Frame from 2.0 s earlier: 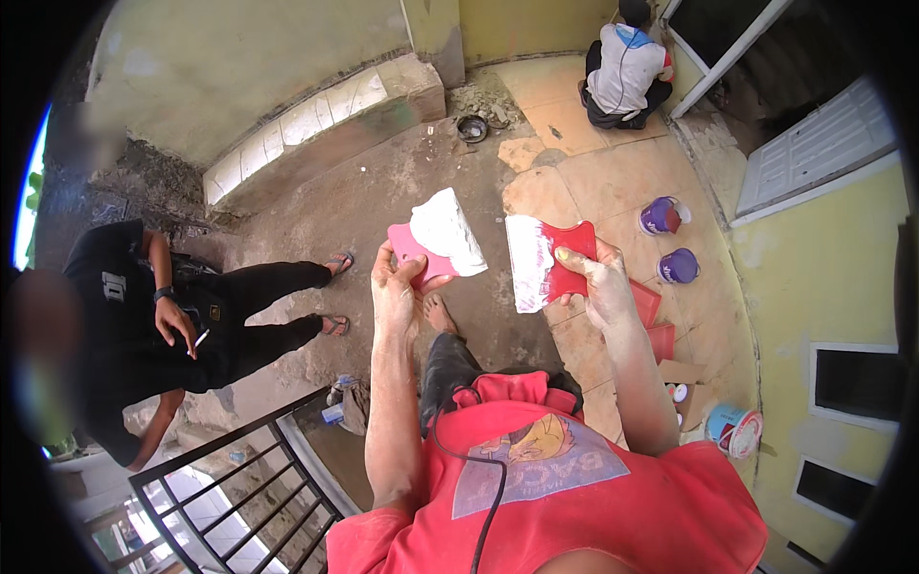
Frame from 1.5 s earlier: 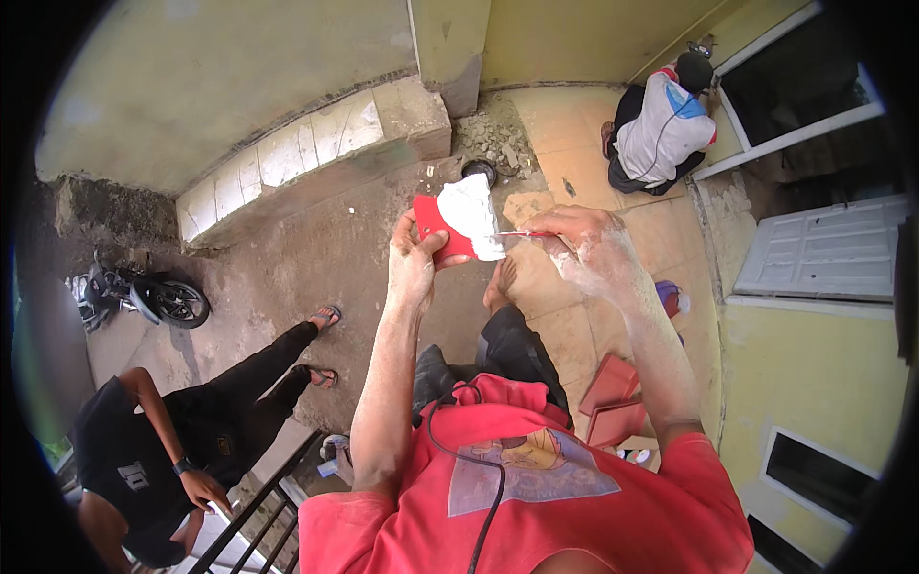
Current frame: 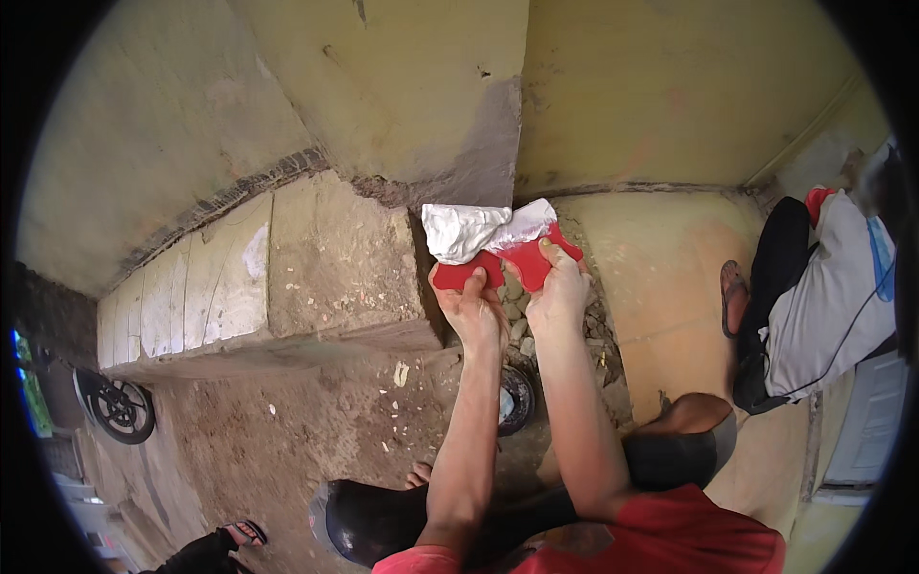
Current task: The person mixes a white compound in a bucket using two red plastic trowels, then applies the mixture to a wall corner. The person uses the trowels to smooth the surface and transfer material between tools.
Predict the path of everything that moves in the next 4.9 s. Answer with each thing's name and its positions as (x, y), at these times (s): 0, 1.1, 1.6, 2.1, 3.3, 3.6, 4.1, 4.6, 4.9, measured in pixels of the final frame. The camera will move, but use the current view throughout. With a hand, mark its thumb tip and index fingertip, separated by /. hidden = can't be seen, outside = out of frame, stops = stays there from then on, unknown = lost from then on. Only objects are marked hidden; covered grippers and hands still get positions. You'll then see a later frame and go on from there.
red plastic trowel: (465, 248) (342, 224) (327, 252) (329, 256) (329, 258) (331, 255) (329, 261) (339, 265) (341, 251)
red plastic trowel: (533, 244) (484, 243) (490, 253) (450, 207) (454, 222) (491, 214) (474, 188) (454, 217) (442, 148)
left hand: (483, 269)/(453, 248) (331, 250)/(322, 227) (317, 278)/(311, 259) (319, 281)/(313, 261) (312, 291)/(305, 266) (316, 285)/(310, 261) (315, 291)/(308, 271) (330, 288)/(323, 266) (332, 278)/(323, 249)
right hand: (548, 239)/(552, 232) (489, 240)/(493, 237) (494, 247)/(496, 243) (463, 196)/(465, 198) (454, 219)/(455, 217) (493, 221)/(494, 215) (492, 184)/(488, 183) (465, 205)/(460, 206) (465, 125)/(458, 131)

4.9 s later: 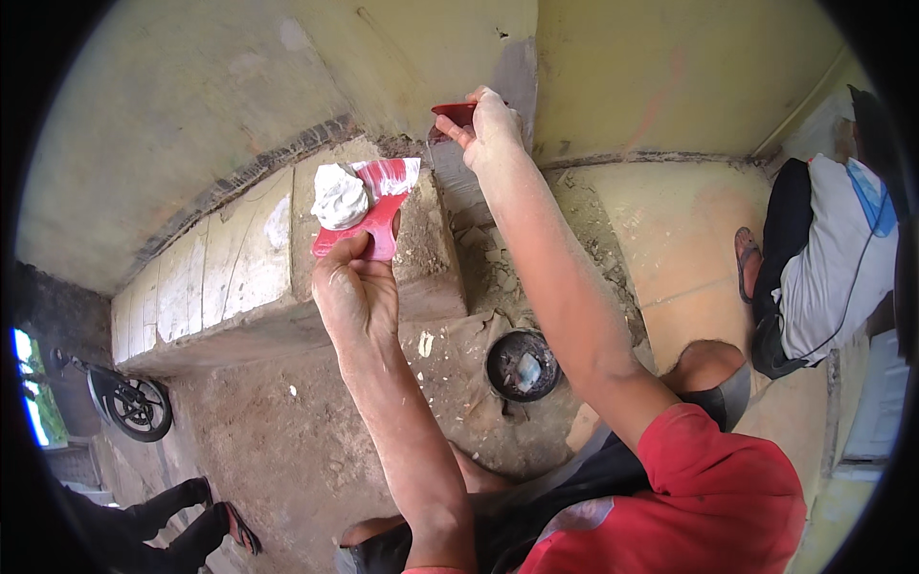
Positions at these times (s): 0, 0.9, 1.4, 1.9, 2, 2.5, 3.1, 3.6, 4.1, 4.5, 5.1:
red plastic trowel: (365, 210) (364, 237) (464, 216) (485, 216) (484, 218) (420, 205) (370, 233) (388, 218) stops
red plastic trowel: (455, 118) (475, 187) (520, 188) (511, 197) (516, 199) (527, 218) (484, 196) (498, 216) (546, 157) (529, 136) (516, 212)
left hand: (357, 233)/(346, 211) (358, 259)/(352, 238) (444, 224)/(444, 200) (468, 225)/(471, 193) (468, 225)/(469, 194) (402, 229)/(398, 203) (355, 262)/(337, 231) (369, 252)/(351, 218) stops
right hand: (475, 95)/(469, 102) (492, 183)/(487, 181) (558, 186)/(538, 174) (542, 196)/(520, 187) (546, 199)/(527, 190) (546, 218)/(538, 215) (494, 192)/(501, 185) (508, 209)/(507, 206) (559, 163)/(554, 154) (518, 132)/(522, 136) (525, 204)/(521, 201)

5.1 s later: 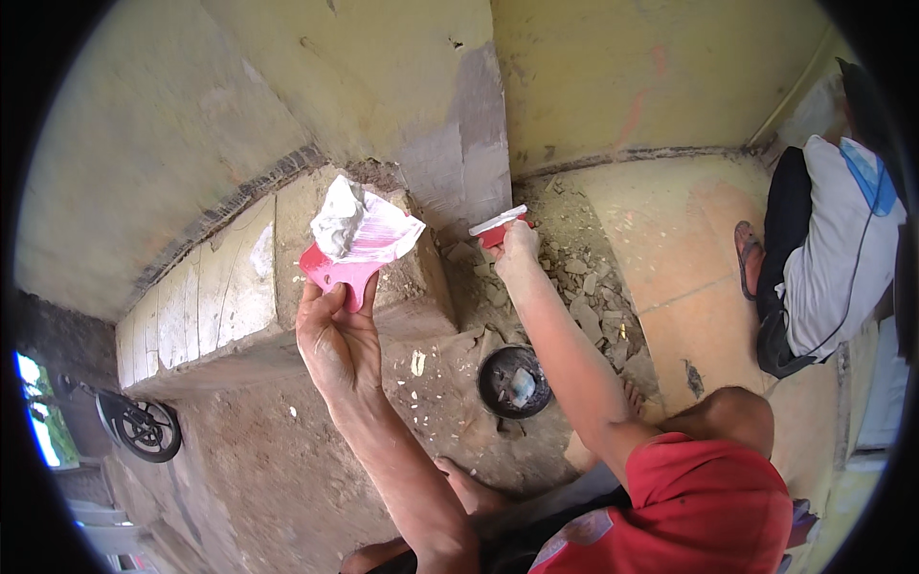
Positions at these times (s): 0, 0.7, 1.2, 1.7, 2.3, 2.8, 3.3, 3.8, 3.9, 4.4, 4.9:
red plastic trowel: (356, 247) (358, 221) (402, 230) (470, 234) (496, 247) (479, 220) (457, 201) (441, 199) (432, 198) (415, 181) (396, 179)
red plastic trowel: (498, 227) (458, 56) (491, 62) (551, 153) (584, 191) (561, 221) (548, 206) (537, 173) (540, 170) (505, 233) (498, 222)
left hand: (333, 288)/(324, 252) (338, 256)/(339, 220) (377, 254)/(383, 215) (434, 246)/(449, 204) (456, 245)/(478, 206) (462, 234)/(464, 199) (444, 224)/(431, 194) (439, 227)/(421, 205) (432, 228)/(411, 207) (405, 217)/(386, 188) (392, 218)/(374, 191)
right hand: (507, 218)/(503, 214) (482, 20)/(482, 28) (521, 48)/(519, 51) (570, 145)/(559, 120) (587, 175)/(584, 160) (563, 199)/(564, 198) (554, 184)/(543, 183) (556, 154)/(554, 155) (559, 158)/(559, 158) (520, 213)/(518, 212) (519, 206)/(517, 201)

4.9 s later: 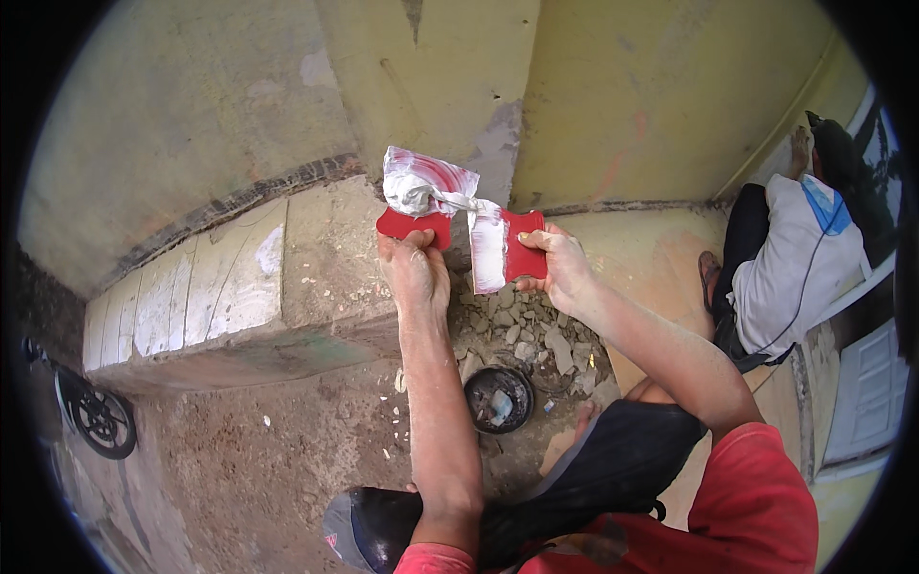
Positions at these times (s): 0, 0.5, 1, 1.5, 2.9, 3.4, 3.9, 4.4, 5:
red plastic trowel: (425, 198) (431, 205) (444, 206) (449, 226) (355, 280) (347, 282) (393, 273) (427, 279) (409, 259)
red plastic trowel: (505, 247) (515, 241) (517, 244) (504, 262) (467, 169) (447, 172) (477, 183) (456, 258) (511, 254)
left hand: (417, 231)/(403, 206) (435, 235)/(409, 207) (454, 240)/(433, 209) (456, 237)/(444, 216) (342, 302)/(332, 279) (335, 305)/(325, 281) (368, 298)/(367, 275) (408, 287)/(408, 264) (396, 280)/(383, 262)
right hand: (526, 234)/(522, 231) (532, 228)/(532, 224) (533, 233)/(530, 231) (518, 246)/(514, 247) (500, 183)/(474, 187) (478, 178)/(448, 189) (529, 195)/(485, 188) (498, 257)/(463, 260) (519, 236)/(509, 235)

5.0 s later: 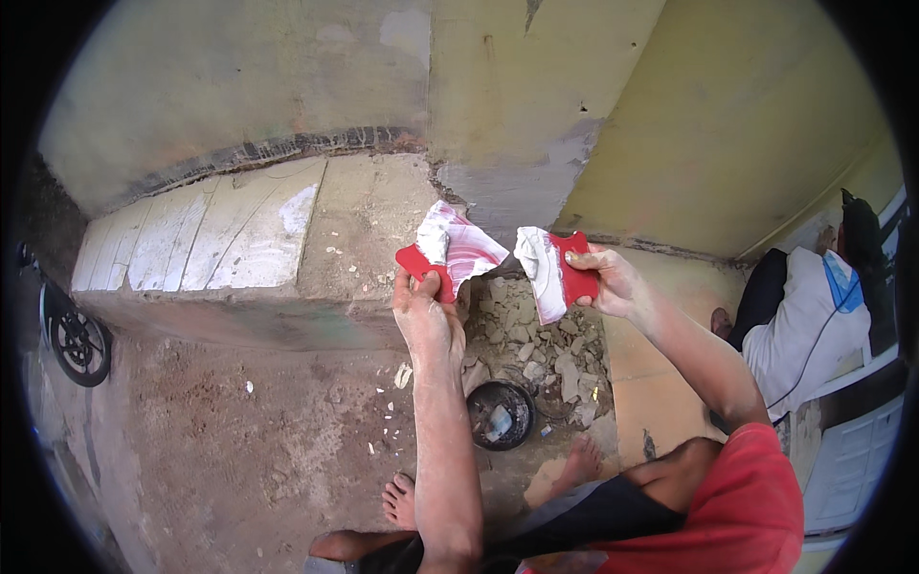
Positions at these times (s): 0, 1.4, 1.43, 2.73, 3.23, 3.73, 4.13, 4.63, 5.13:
red plastic trowel: (448, 253) (228, 254) (226, 254) (251, 249) (297, 219) (311, 205) (303, 209) (313, 209) (365, 207)
red plastic trowel: (554, 271) (431, 233) (429, 234) (448, 134) (508, 114) (481, 145) (487, 152) (533, 211) (512, 295)
left hand: (429, 272)/(419, 250) (192, 281)/(193, 266) (190, 285)/(191, 269) (210, 274)/(214, 257) (257, 244)/(262, 232) (279, 226)/(284, 208) (277, 231)/(279, 211) (277, 232)/(276, 214) (327, 217)/(329, 205)
right hand: (568, 254)/(555, 251) (424, 238)/(432, 230) (423, 237)/(431, 229) (486, 117)/(476, 123) (519, 136)/(507, 115) (504, 178)/(472, 170) (510, 189)/(478, 168) (552, 240)/(529, 226) (524, 294)/(523, 287)

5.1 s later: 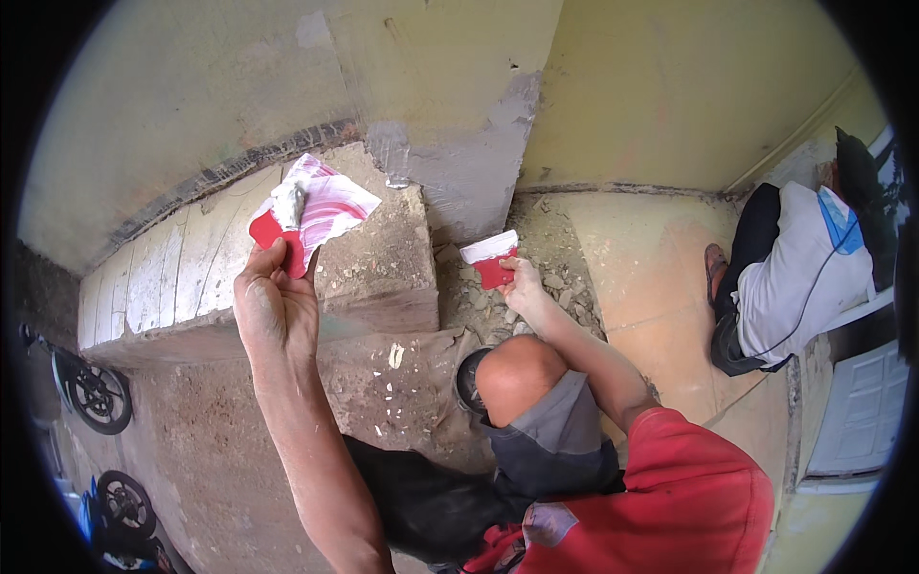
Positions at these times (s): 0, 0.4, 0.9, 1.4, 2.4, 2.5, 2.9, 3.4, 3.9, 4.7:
red plastic trowel: (309, 214) (331, 223) (386, 224) (470, 257) (487, 258) (477, 288) (373, 251) (349, 265) (361, 258) (372, 252)
red plastic trowel: (492, 260) (453, 225) (518, 230) (532, 221) (523, 261) (528, 257) (478, 274) (444, 241) (469, 255) (487, 233)
left hand: (274, 233)/(277, 219) (286, 244)/(289, 231) (349, 234)/(357, 216) (441, 246)/(454, 226) (462, 307)/(491, 253) (448, 308)/(469, 257) (354, 278)/(340, 235) (326, 295)/(310, 250) (337, 281)/(321, 238) (343, 277)/(329, 234)
right hand: (504, 257)/(502, 249) (469, 215)/(466, 213) (535, 238)/(531, 217) (553, 226)/(541, 210) (542, 258)/(530, 253) (548, 256)/(535, 250) (484, 277)/(478, 271) (455, 227)/(456, 225) (473, 250)/(475, 245) (497, 223)/(493, 218)

